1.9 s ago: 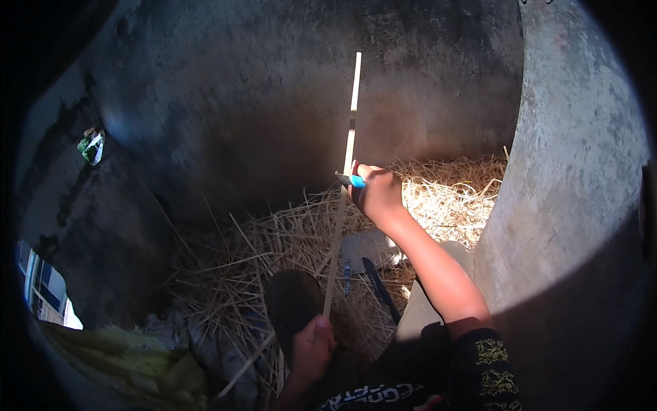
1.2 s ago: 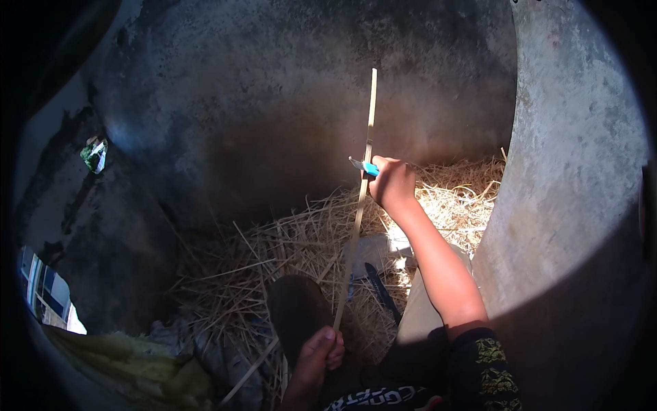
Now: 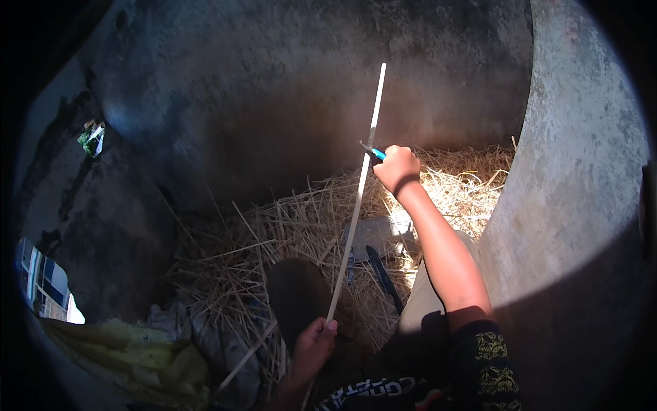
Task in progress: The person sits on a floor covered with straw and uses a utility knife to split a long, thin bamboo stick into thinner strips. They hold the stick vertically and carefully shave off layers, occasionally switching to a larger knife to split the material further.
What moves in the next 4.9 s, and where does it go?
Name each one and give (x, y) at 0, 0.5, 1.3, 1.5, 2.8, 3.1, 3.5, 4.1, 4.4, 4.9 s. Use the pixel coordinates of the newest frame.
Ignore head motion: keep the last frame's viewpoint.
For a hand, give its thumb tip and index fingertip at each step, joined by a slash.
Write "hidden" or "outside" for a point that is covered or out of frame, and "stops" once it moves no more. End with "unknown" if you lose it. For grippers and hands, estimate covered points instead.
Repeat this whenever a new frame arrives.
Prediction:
long thin bamboo strip: (352, 231) (259, 245) (267, 259) (258, 246) (295, 180) (286, 185) (293, 179) (304, 177) (298, 173) (298, 170)
blue utility knife: (384, 157) (373, 258) (370, 299) stops
large black knife: (385, 278) (385, 278) (385, 278) (385, 278) (385, 278) (385, 278) (388, 278) (357, 246) (378, 215) (354, 235)
left hand: (330, 322)/(333, 332) (243, 276)/(249, 280) (254, 265)/(255, 265) (241, 254)/(237, 252) (236, 112)/(255, 126) (229, 111)/(248, 119) (245, 101)/(265, 105) (250, 96)/(269, 101) (242, 102)/(261, 107) (244, 102)/(262, 113)
right hand: (385, 162)/(385, 162) (375, 262)/(378, 257) (325, 229)/(326, 208) (317, 226)/(318, 219) (327, 213)/(338, 210) (386, 270)/(396, 273) (395, 298)/(404, 295) (369, 262)/(375, 268) (372, 253)/(372, 263) (368, 256)/(370, 264)

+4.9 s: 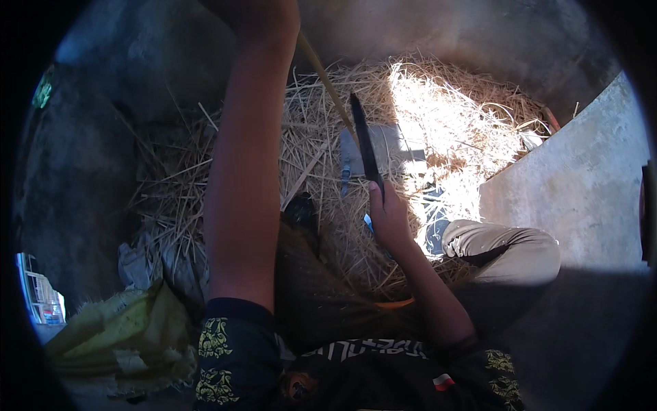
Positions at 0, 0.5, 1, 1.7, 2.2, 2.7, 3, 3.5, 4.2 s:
long thin bamboo strip: (307, 47) (288, 49) (276, 51) (244, 60) (237, 68) (238, 66) (235, 66) (231, 55) (222, 64)
large black knife: (368, 152) (370, 161) (379, 149) (353, 161) (353, 151) (387, 120) (369, 154) (368, 128) (364, 169)
left hand: outside outside outside (153, 4)/(179, 9) (140, 19)/(169, 19) (144, 14)/(171, 15) (143, 10)/(177, 11) (140, 5)/(179, 10) (125, 21)/(162, 31)
right hand: (384, 182)/(382, 191) (376, 184)/(375, 196) (382, 179)/(380, 192) (364, 188)/(364, 201) (364, 186)/(368, 193) (385, 173)/(380, 182) (373, 184)/(375, 194) (374, 180)/(374, 184) (366, 193)/(370, 199)

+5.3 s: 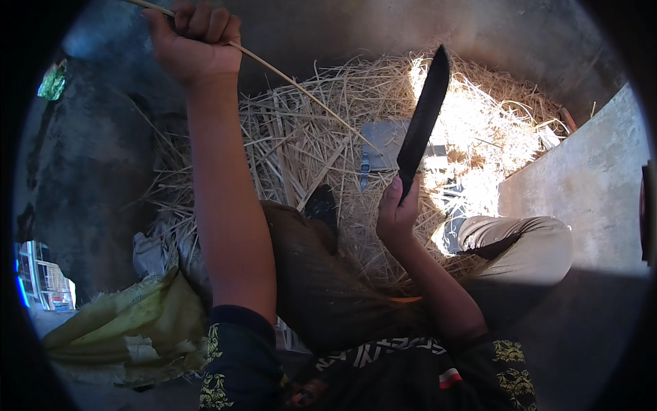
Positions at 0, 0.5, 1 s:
large black knife: (420, 130) (364, 160) (391, 181)
left hand: (143, 17)/(177, 29) (144, 15)/(181, 27) (152, 8)/(187, 20)

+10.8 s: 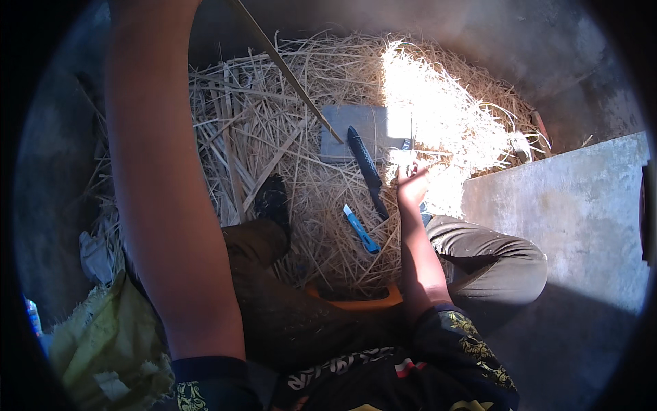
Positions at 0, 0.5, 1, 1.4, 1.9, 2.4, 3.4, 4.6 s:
long thin bamboo strip: hidden hidden (235, 24) (213, 7) (199, 99) (161, 118) (167, 87) (144, 97)
large black knife: (368, 172) (368, 172) (367, 170) (364, 170) (379, 120) (338, 129) (337, 163) (324, 138)
wristwatch: (407, 157) (396, 155) stops
right hand: (400, 167)/(416, 169) (396, 165)/(409, 167) (373, 193)/(384, 181) (368, 197)/(378, 197) (353, 184)/(351, 194) (334, 189)/(333, 195) (339, 191)/(339, 198) (327, 188)/(328, 194)

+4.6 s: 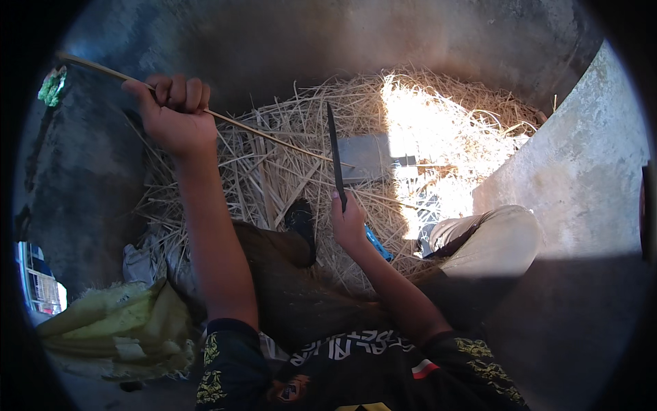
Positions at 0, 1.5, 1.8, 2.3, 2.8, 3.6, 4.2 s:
long thin bamboo strip: (214, 114) (233, 104) (233, 107) (233, 106) (230, 107) (221, 110) (221, 113)
large black knife: (337, 161) (395, 209) (391, 212) (399, 214) (417, 167) (414, 171) (411, 167)
left hand: (124, 87)/(165, 97) (138, 62)/(177, 72) (135, 62)/(177, 71) (136, 65)/(177, 73) (134, 68)/(171, 77) (140, 72)/(162, 86) (135, 76)/(163, 89)
right hand: (337, 197)/(340, 204) (382, 224)/(381, 232) (377, 228)/(376, 237) (381, 227)/(378, 237) (402, 183)/(407, 190) (396, 182)/(411, 193) (394, 175)/(399, 187)

